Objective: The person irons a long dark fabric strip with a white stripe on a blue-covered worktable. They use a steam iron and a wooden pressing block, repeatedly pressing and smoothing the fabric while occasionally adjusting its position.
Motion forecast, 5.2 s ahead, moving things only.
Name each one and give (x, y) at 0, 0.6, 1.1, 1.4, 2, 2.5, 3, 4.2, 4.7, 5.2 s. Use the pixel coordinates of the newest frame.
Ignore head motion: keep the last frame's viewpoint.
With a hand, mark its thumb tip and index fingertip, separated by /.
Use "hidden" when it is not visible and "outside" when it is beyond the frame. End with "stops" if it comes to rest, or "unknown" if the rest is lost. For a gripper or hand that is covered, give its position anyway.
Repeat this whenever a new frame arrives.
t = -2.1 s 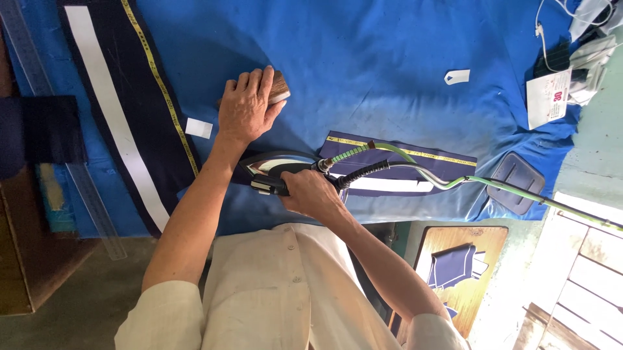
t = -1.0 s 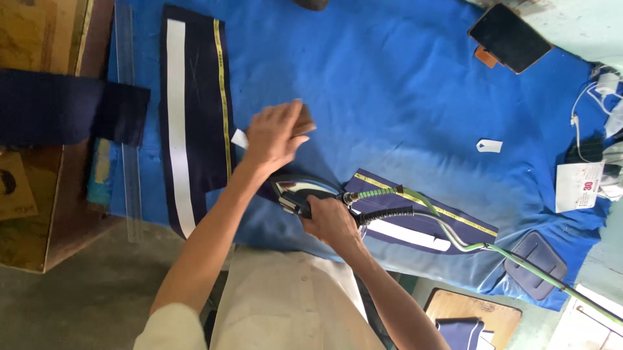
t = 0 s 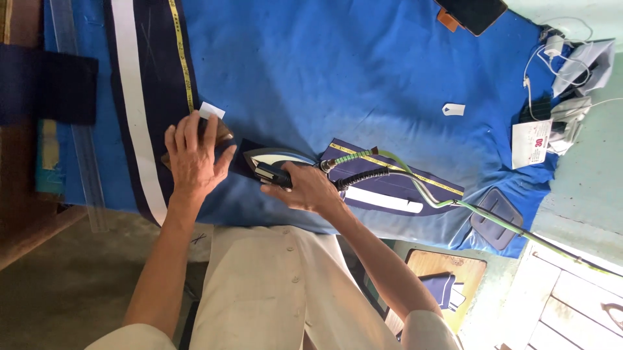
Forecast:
steam iron: (286, 169) (285, 175) (288, 178) (290, 178) (289, 176) (291, 174) (289, 173) (297, 181) (362, 189) (363, 186)
wooden pressing block: (199, 142) (198, 148) (198, 148) (198, 148) (198, 148) (198, 148) (198, 148) (227, 134) (303, 160) (313, 151)
left hand: (235, 145)/(214, 115) (294, 201)/(290, 190) (296, 200)/(288, 187) (295, 200)/(290, 188) (294, 199)/(287, 189) (292, 202)/(289, 190) (250, 189)/(249, 188) (253, 151)/(244, 123) (308, 186)/(321, 170) (306, 173)/(312, 150)
right hand: (265, 187)/(283, 180) (293, 164)/(268, 162) (292, 164)/(267, 162) (289, 163)/(266, 163) (288, 162)/(267, 162) (288, 162)/(268, 161) (271, 172)/(273, 175) (292, 201)/(293, 193) (358, 204)/(363, 198) (358, 196)/(366, 202)

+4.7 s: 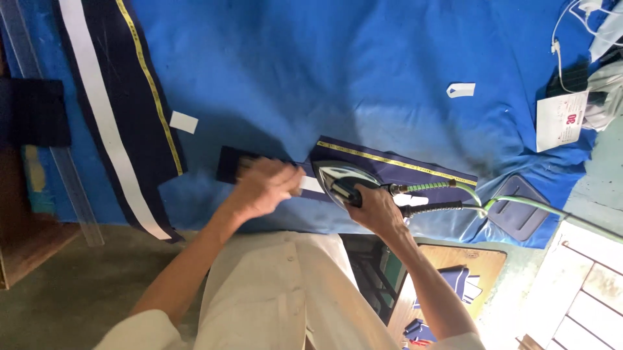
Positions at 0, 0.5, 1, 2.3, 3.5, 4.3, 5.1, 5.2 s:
wooden pressing block: (268, 175) (262, 168) (239, 46) stops
small white rectangular fabric patch: (183, 122) (183, 122) hidden (248, 167) (253, 167) (253, 167) (246, 168) (246, 168)
left hand: (293, 191)/(303, 174) (289, 177)/(293, 153) (215, 91)/(214, 80) (245, 165)/(241, 162) (248, 165)/(244, 164) (249, 163)/(245, 160) (237, 178)/(252, 170) (238, 178)/(251, 170)
right hand: (347, 207)/(354, 199) (346, 199)/(355, 205) (344, 202)/(355, 201) (269, 196)/(270, 185) (259, 189)/(256, 175) (258, 187)/(255, 174) (320, 186)/(335, 166) (318, 192)/(344, 167)

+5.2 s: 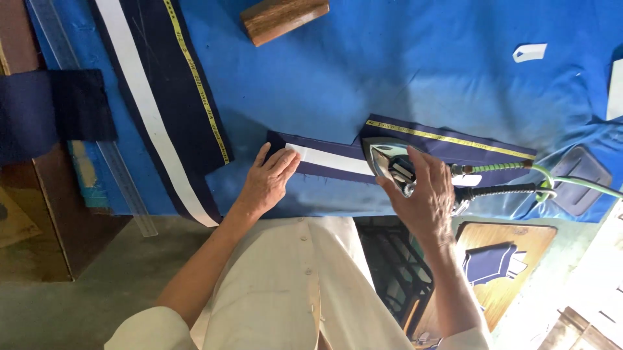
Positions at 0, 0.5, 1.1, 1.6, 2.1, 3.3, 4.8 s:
steam iron: (405, 171) (407, 170) (350, 176) (346, 177) (348, 176) (337, 170) (307, 157)
left hand: (286, 163)/(300, 155) (287, 164)/(299, 158) (287, 166)/(300, 159) (272, 155)/(286, 151) (269, 153)/(284, 154) (269, 155)/(284, 154) (294, 52)/outside
right hand: (380, 176)/(411, 149) (390, 185)/(410, 178) (338, 194)/(352, 183) (338, 198)/(346, 181) (346, 196)/(347, 184) (328, 189)/(335, 176) (294, 175)/(301, 166)

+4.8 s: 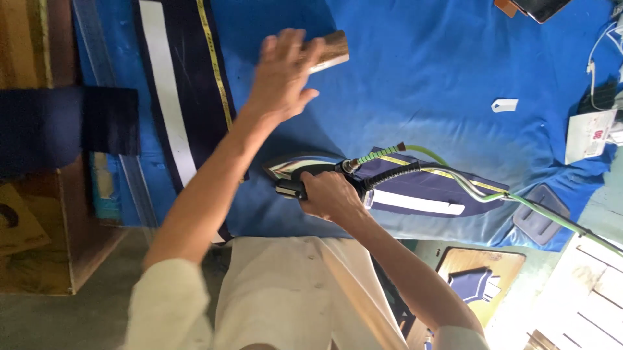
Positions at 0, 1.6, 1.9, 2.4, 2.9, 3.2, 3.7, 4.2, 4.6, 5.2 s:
wooden pressing block: (313, 54) (313, 54) (322, 84) (322, 83) (313, 84) stops
left hand: (316, 91)/(320, 42) (389, 171)/(409, 166) (347, 116)/(343, 74) (344, 98)/(353, 72) (331, 94)/(340, 65) (328, 98)/(333, 64) (327, 94)/(332, 60) stops

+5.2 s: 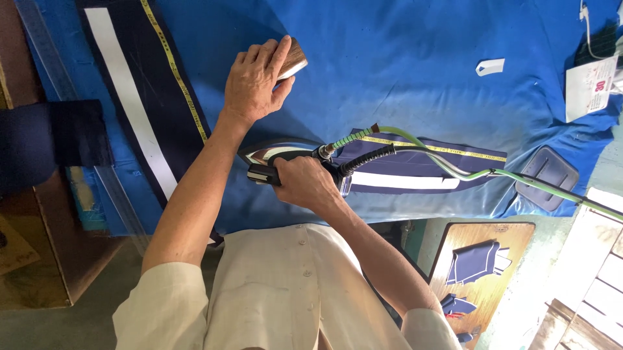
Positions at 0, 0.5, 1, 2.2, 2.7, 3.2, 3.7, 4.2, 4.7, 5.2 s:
steam iron: (290, 165) (292, 166) (292, 165) (292, 164) (294, 166) (293, 166) (292, 164) (299, 166) (400, 182) (371, 180)
wooden pressing block: (274, 65) (275, 65) (275, 64) (274, 64) (259, 79) (255, 85) (209, 158) (227, 162) (290, 166) (229, 120)
left hand: (291, 75)/(287, 38) (292, 75)/(288, 37) (292, 75)/(288, 37) (292, 77)/(287, 36) (284, 95)/(293, 60) (279, 101)/(285, 63) (229, 160)/(212, 132) (255, 170)/(242, 139) (312, 174)/(321, 153) (258, 126)/(252, 96)
right hand: (281, 181)/(289, 179) (281, 182)/(289, 179) (279, 181)/(287, 179) (281, 180)/(289, 179) (279, 189)/(284, 175) (277, 187)/(283, 173) (280, 181)/(285, 176) (291, 186)/(297, 174) (392, 197)/(398, 189) (369, 200)/(372, 193)

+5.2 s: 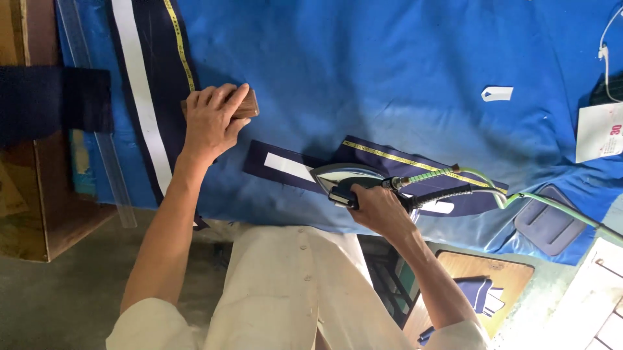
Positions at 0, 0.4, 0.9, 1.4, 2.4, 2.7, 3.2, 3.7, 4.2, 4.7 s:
wooden pressing block: (222, 105) (250, 133) (283, 157) (291, 157) (310, 161) (315, 160) (310, 157) (303, 157) (292, 158) (290, 157)
left hand: (251, 116)/(249, 87) (273, 147)/(282, 118) (307, 170)/(312, 147) (312, 173)/(315, 148) (325, 173)/(321, 148) (329, 173)/(322, 146) (326, 170)/(319, 143) (324, 176)/(317, 144) (313, 169)/(313, 142) (311, 167)/(311, 142)
right hand: (352, 208)/(357, 202) (344, 212)/(349, 201) (344, 213)/(348, 201) (343, 214)/(349, 201) (346, 201)/(351, 204) (347, 197)/(350, 200) (347, 196)/(352, 203) (352, 207)/(356, 207) (348, 209)/(351, 203) (345, 211)/(350, 202)

